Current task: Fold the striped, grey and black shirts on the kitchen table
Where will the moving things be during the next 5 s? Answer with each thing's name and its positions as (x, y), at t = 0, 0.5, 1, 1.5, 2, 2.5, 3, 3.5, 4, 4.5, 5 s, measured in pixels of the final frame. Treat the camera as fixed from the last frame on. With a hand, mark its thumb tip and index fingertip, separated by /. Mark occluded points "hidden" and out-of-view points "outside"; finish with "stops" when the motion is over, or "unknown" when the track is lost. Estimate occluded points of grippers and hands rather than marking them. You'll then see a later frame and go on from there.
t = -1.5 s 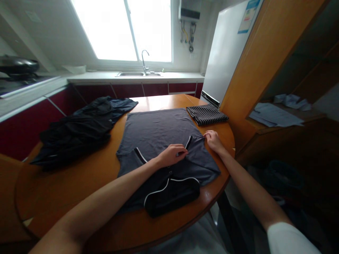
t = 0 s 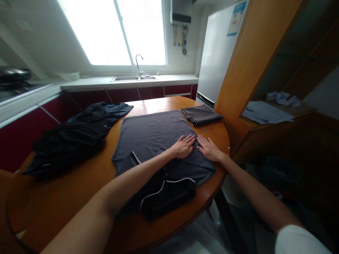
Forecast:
grey polo shirt: (156, 144) (156, 145) (156, 145) (158, 144) (162, 148) stops
left hand: (193, 148)/(197, 139) (194, 147)/(197, 140) (194, 146)/(197, 139) (189, 147)/(191, 138) (147, 136)/(149, 129) (134, 154)/(133, 154) (133, 152)/(132, 155) (129, 150)/(131, 153) (104, 145)/(109, 143) (120, 157)/(116, 161) (119, 159)/(115, 162)
right hand: (197, 147)/(196, 138) (204, 178)/(200, 160) (225, 166)/(215, 158) (194, 147)/(195, 139) (188, 139)/(185, 132) (183, 163)/(178, 152) (186, 165)/(179, 157) (195, 152)/(191, 144) (196, 139)/(198, 141) (207, 131)/(204, 132) (199, 134)/(197, 137)

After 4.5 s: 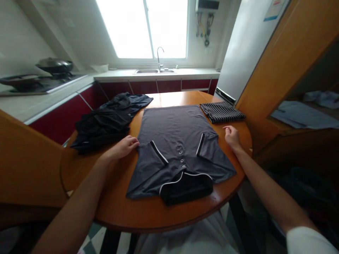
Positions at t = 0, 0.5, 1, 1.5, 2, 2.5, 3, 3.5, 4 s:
left hand: (142, 143)/(138, 146) (141, 145)/(137, 147) (162, 151)/(166, 143) (173, 183)/(177, 173) (175, 169)/(178, 164) (176, 172)/(181, 170) (179, 212)/(183, 179) (164, 201)/(174, 194) (164, 202)/(177, 194)
right hand: (227, 128)/(223, 129) (218, 131)/(215, 134) (198, 155)/(192, 143) (203, 183)/(196, 176) (197, 168)/(195, 169) (197, 177)/(185, 173) (199, 193)/(191, 172) (209, 198)/(199, 188) (213, 189)/(207, 190)

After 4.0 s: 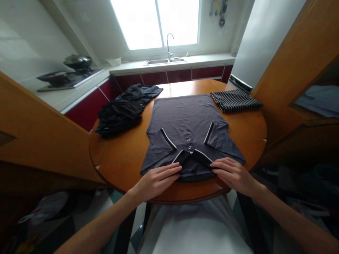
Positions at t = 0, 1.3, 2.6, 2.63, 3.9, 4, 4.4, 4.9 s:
left hand: (172, 180)/(184, 174) (164, 197)/(173, 174) (172, 172)/(177, 167) (172, 171)/(176, 167) (173, 164)/(179, 151) (183, 170)/(190, 156) (194, 177)/(193, 155) (182, 177)/(180, 156)
right hand: (219, 173)/(212, 173) (221, 179)/(212, 162) (217, 167)/(209, 163) (217, 166)/(210, 163) (216, 151)/(213, 148) (211, 158)/(205, 149) (197, 171)/(192, 152) (202, 170)/(196, 152)

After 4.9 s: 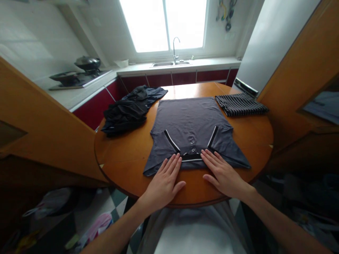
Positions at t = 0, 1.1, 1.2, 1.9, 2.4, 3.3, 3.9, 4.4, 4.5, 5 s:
left hand: (184, 181)/(184, 158) (167, 188)/(166, 166) (166, 186)/(164, 164) (185, 177)/(191, 159) (184, 174)/(191, 159) stops
right hand: (205, 174)/(200, 155) (229, 172)/(231, 153) (234, 171)/(237, 151) (207, 171)/(200, 154) stops

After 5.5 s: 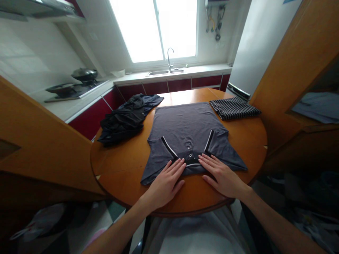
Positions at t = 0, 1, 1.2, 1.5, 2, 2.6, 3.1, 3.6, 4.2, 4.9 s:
left hand: (182, 180)/(189, 164) (182, 180)/(188, 165) (182, 180)/(188, 165) (182, 180)/(188, 165) (170, 174)/(186, 164) (149, 177)/(163, 171) (150, 178)/(162, 171) (149, 178)/(161, 173) (148, 183)/(161, 176) (180, 190)/(185, 168)
right hand: (205, 176)/(197, 160) (205, 176)/(197, 160) (205, 176)/(197, 160) (206, 175)/(197, 160) (217, 166)/(200, 161) (239, 165)/(227, 161) (242, 166)/(230, 162) (245, 168)/(232, 164) (245, 172)/(234, 168) (205, 182)/(198, 163)

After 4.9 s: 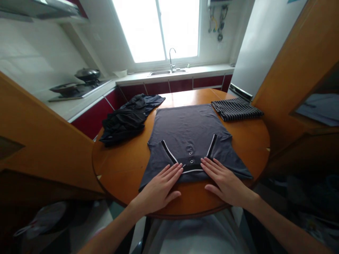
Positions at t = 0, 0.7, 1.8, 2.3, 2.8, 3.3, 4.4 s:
left hand: (180, 192)/(186, 169) (178, 189)/(186, 170) (178, 187)/(185, 170) (178, 187)/(186, 170) (178, 187)/(185, 170) (177, 187)/(186, 170) (147, 181)/(164, 173)

